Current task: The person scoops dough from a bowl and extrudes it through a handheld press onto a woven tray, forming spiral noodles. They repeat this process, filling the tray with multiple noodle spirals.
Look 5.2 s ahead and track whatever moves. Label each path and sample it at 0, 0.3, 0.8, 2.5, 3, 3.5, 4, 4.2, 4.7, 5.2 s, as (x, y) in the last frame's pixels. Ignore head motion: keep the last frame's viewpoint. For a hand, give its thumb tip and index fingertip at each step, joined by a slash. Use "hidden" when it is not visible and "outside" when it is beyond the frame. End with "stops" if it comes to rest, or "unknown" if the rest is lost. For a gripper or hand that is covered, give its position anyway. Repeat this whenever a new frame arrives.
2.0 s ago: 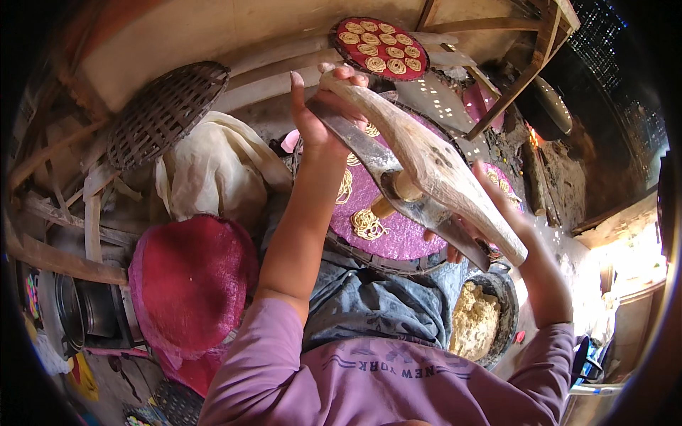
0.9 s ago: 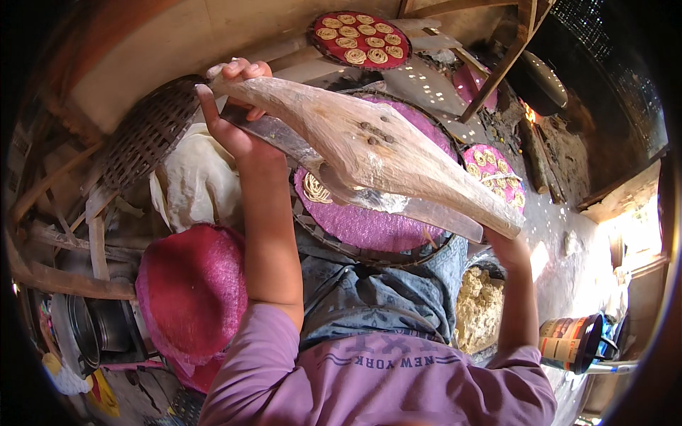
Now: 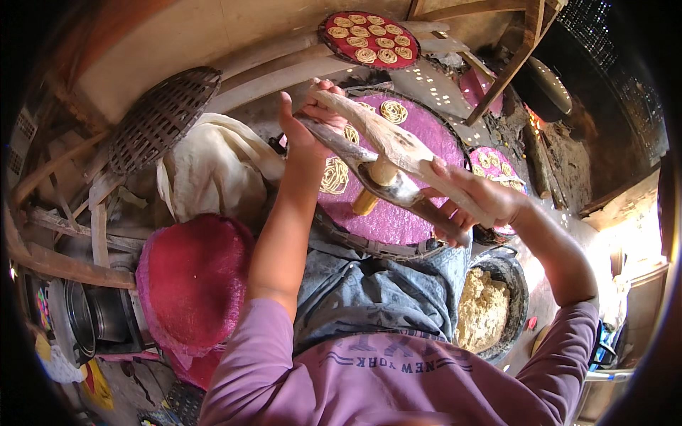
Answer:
wooden handheld dough press: (392, 160) (382, 154) (390, 160) (388, 122) (390, 122) (403, 132) (392, 108) (391, 100) (394, 100) (402, 105)
left hand: (279, 88)/(314, 79) (249, 86)/(283, 72) (257, 93)/(291, 82) (286, 72)/(316, 63) (273, 69)/(306, 62) (298, 76)/(318, 76) (269, 53)/(287, 54) (264, 31)/(289, 35) (298, 58)/(328, 53) (301, 59)/(329, 55)
right hand: (441, 158)/(424, 198) (441, 158)/(430, 198) (447, 160)/(438, 213) (433, 124)/(429, 172) (441, 123)/(440, 172) (445, 125)/(408, 153) (387, 150)/(381, 159) (433, 108)/(407, 139) (432, 98)/(438, 144) (438, 102)/(450, 146)

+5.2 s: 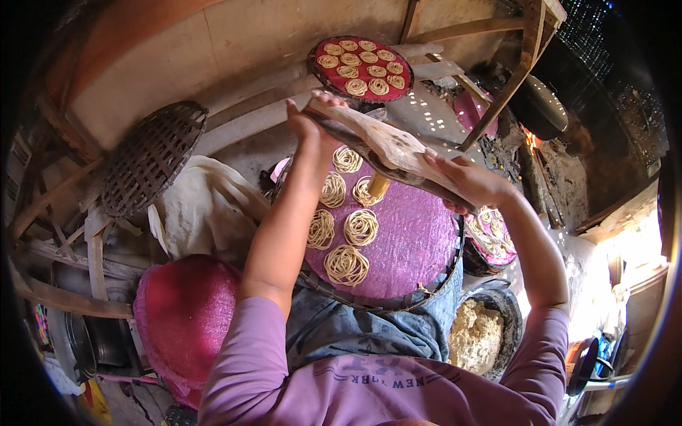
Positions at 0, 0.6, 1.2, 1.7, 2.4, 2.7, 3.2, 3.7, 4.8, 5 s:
wooden handheld dough press: (390, 152) (394, 153) (388, 134) (426, 138) (429, 128) (441, 141) (437, 137) (443, 124) (429, 136) (345, 156)
left hand: (286, 99)/(315, 96) (294, 108)/(310, 108) (272, 61)/(297, 71) (339, 89)/(365, 90) (337, 69)/(361, 75) (354, 87)/(376, 93) (351, 73)/(373, 86) (415, 111)/(410, 119) (421, 167)/(419, 137) (355, 166)/(356, 143)
right hand: (428, 152)/(440, 195) (417, 155)/(388, 168) (434, 139)/(410, 166) (456, 138)/(465, 179) (459, 131)/(462, 169) (470, 146)/(475, 182) (470, 150)/(467, 177) (480, 151)/(469, 178) (493, 159)/(463, 177) (447, 151)/(430, 147)

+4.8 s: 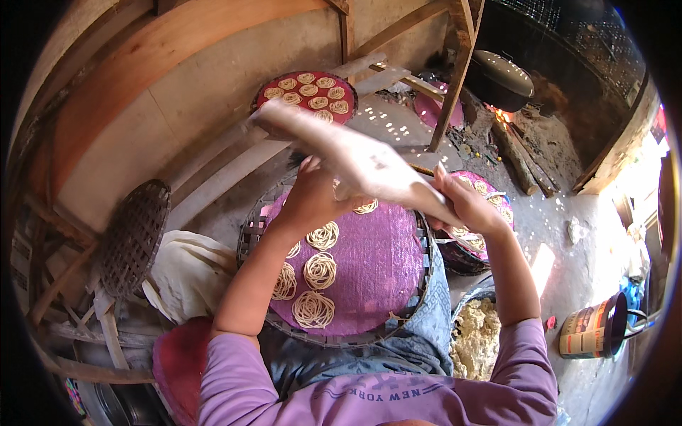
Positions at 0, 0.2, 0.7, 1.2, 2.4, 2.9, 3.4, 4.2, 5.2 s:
wooden handheld dough press: (360, 165) (285, 209) (171, 305) (187, 306) hidden (196, 308) (204, 305) (209, 310) (296, 269)
left hand: (362, 198)/(354, 167) (298, 215)/(291, 193) (183, 300)/(170, 292) (199, 305)/(180, 295) unknown
right hand: (433, 168)/(410, 194) (391, 169)/(376, 169) (376, 183)/(363, 179) (372, 185)/(356, 184) (379, 196)/(362, 177) (377, 195)/(362, 178) (380, 195)/(363, 178) (340, 220)/(328, 216) (350, 269)/(351, 254)

